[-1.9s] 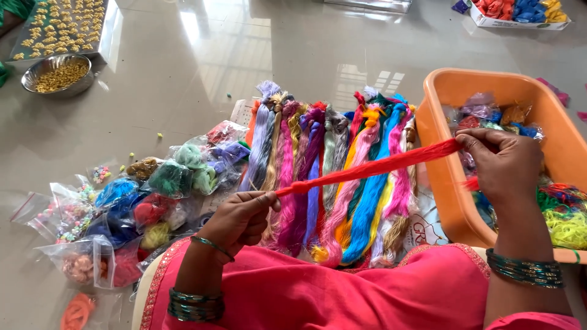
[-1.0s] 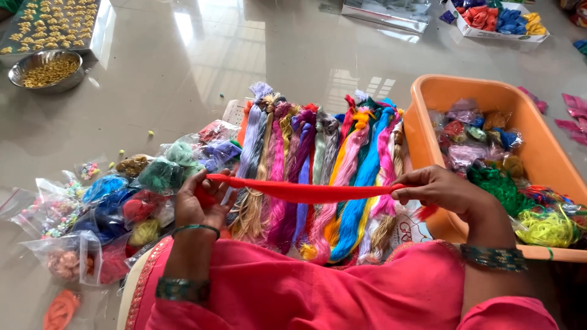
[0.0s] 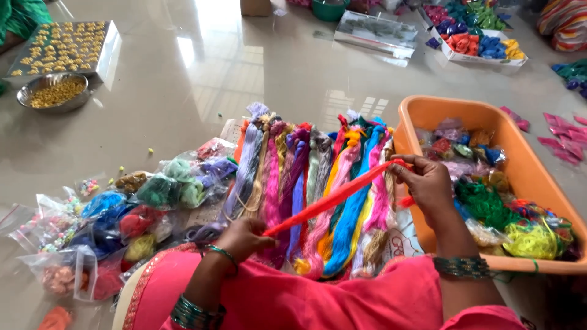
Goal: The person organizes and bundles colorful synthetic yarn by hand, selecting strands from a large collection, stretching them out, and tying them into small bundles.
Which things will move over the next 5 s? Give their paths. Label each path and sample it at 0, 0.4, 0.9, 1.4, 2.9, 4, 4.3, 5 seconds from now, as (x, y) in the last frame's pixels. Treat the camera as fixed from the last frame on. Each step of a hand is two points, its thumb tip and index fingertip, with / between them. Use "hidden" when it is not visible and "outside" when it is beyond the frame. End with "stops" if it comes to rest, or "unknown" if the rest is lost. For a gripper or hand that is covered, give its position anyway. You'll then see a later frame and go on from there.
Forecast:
red yarn skein: (328, 202) (304, 187) (267, 253) (286, 233) (294, 222) (299, 229) (283, 218) (298, 211)
left hand: (276, 242)/(271, 235) (246, 190)/(248, 205) (262, 198)/(276, 210) (290, 222)/(306, 240) (288, 226)/(297, 221) (294, 212)/(304, 215) (281, 203)/(291, 200) (263, 213)/(258, 217)
right hand: (394, 167)/(391, 159) (381, 169)/(373, 164) (301, 274)/(284, 265) (323, 203)/(322, 200) (310, 209)/(304, 211) (309, 202)/(299, 201) (317, 195)/(304, 182) (343, 185)/(338, 181)

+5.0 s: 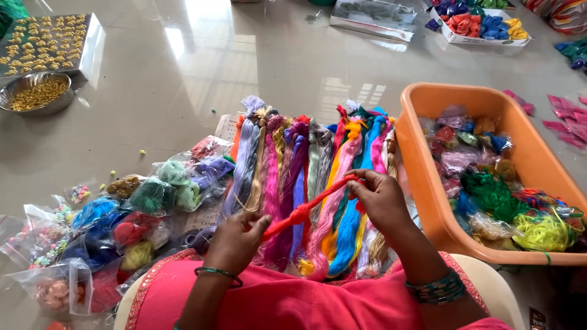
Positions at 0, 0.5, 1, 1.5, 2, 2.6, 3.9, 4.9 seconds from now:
red yarn skein: (303, 212) (286, 222) (304, 236) (292, 229) (301, 223) (315, 224) (296, 216) (329, 216)
left hand: (266, 215)/(260, 219) (277, 208)/(279, 205) (310, 242)/(305, 234) (290, 226)/(295, 213) (299, 225)/(293, 203) (308, 227)/(311, 219) (279, 203)/(287, 219) (332, 227)/(322, 205)
right hand: (350, 182)/(344, 178) (320, 240)/(313, 224) (328, 223)/(331, 227) (303, 225)/(286, 226) (314, 218)/(306, 222) (322, 206)/(317, 208) (328, 189)/(320, 184) (324, 199)/(310, 210)

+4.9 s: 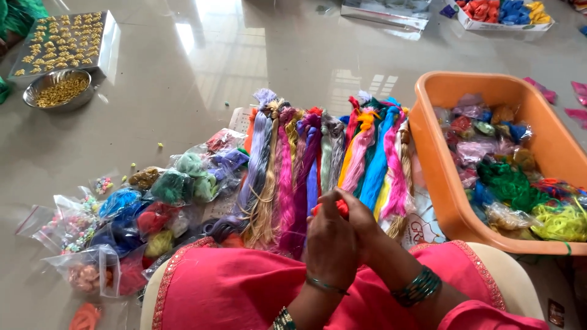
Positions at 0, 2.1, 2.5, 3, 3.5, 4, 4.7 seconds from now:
red yarn skein: (338, 208) (359, 207) (352, 206) (349, 207) (343, 211) (346, 210) (344, 222)
small clear plastic bag: hidden hidden hidden hidden hidden (129, 321) (278, 202)
right hand: (332, 192)/(319, 203) (359, 177)/(355, 186) (347, 177)/(345, 184) (343, 179)/(341, 187) (335, 186)/(334, 190) (337, 189)/(336, 193) (336, 192)/(326, 199)

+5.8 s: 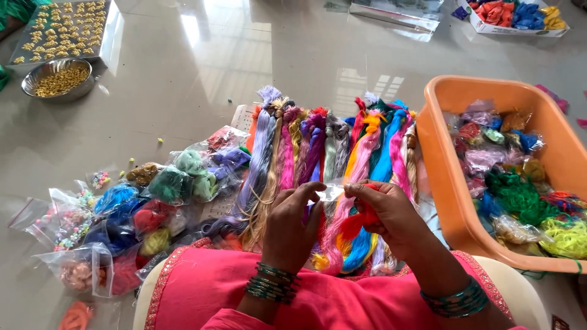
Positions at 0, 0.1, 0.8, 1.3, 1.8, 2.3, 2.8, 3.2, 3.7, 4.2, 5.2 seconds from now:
red yarn skein: (361, 215) (361, 215) (348, 218) (343, 216) (339, 215) (349, 214) (317, 213) (325, 212) (326, 217) (324, 213) (335, 216)
small clear plastic bag: (332, 193) (333, 195) (324, 190) (323, 197) (323, 198) (319, 197) (307, 199) hidden hidden hidden hidden
left hand: (321, 203)/(320, 185) (320, 204)/(322, 184) (321, 205)/(308, 184) (314, 206)/(316, 195) (311, 206)/(313, 196) (306, 207)/(309, 188) (311, 210)/(311, 194) (319, 217)/(316, 194) (322, 217)/(320, 193) (317, 216)/(320, 198) (326, 225)/(327, 213)
right hand: (355, 186)/(352, 195) (356, 183)/(350, 194) (333, 199)/(331, 203) (327, 204)/(324, 209) (321, 203)/(318, 207) (336, 194)/(335, 203) (319, 209)/(318, 199) (321, 210)/(322, 205) (319, 219)/(317, 205) (321, 213)/(317, 203) (329, 214)/(335, 216)

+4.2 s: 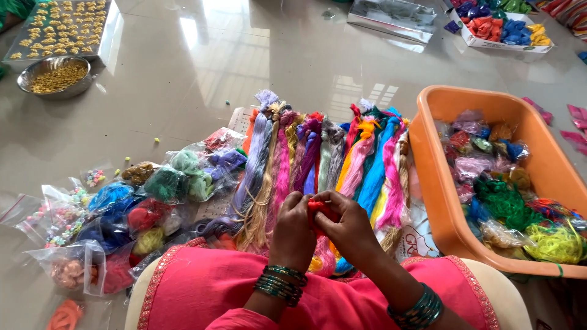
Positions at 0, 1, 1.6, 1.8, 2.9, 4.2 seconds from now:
red yarn skein: (317, 214) (328, 216) (319, 212) (319, 215) (307, 230) (316, 208)
small clear plastic bag: hidden hidden (317, 216) (317, 219) (307, 230) (315, 207)
left hand: (311, 216)/(314, 198) (319, 226)/(320, 214) (308, 218)/(309, 195) (310, 216)/(311, 194) (300, 227)/(305, 215) (297, 203)/(288, 180)
right hand: (315, 213)/(311, 203) (322, 215)/(328, 216) (324, 210)/(324, 198) (320, 215)/(319, 207) (309, 241)/(303, 216) (321, 209)/(318, 201)

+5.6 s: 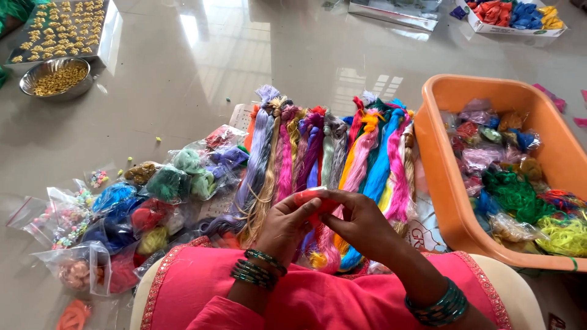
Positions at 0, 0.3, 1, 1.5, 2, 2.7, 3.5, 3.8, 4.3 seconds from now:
left hand: (312, 201)/(318, 192) (308, 198)/(315, 189) (311, 198)/(318, 188) (313, 198)/(324, 188) (306, 195)/(315, 185) (314, 199)/(323, 187) (305, 193)/(314, 181) (304, 194)/(310, 184) (303, 199)/(305, 198)
right hand: (321, 217)/(312, 196) (326, 217)/(323, 184) (313, 239)/(306, 208) (326, 209)/(317, 195) (340, 205)/(335, 179) (322, 226)/(310, 192) (329, 206)/(329, 202) (334, 202)/(335, 195) (334, 201)/(335, 186)

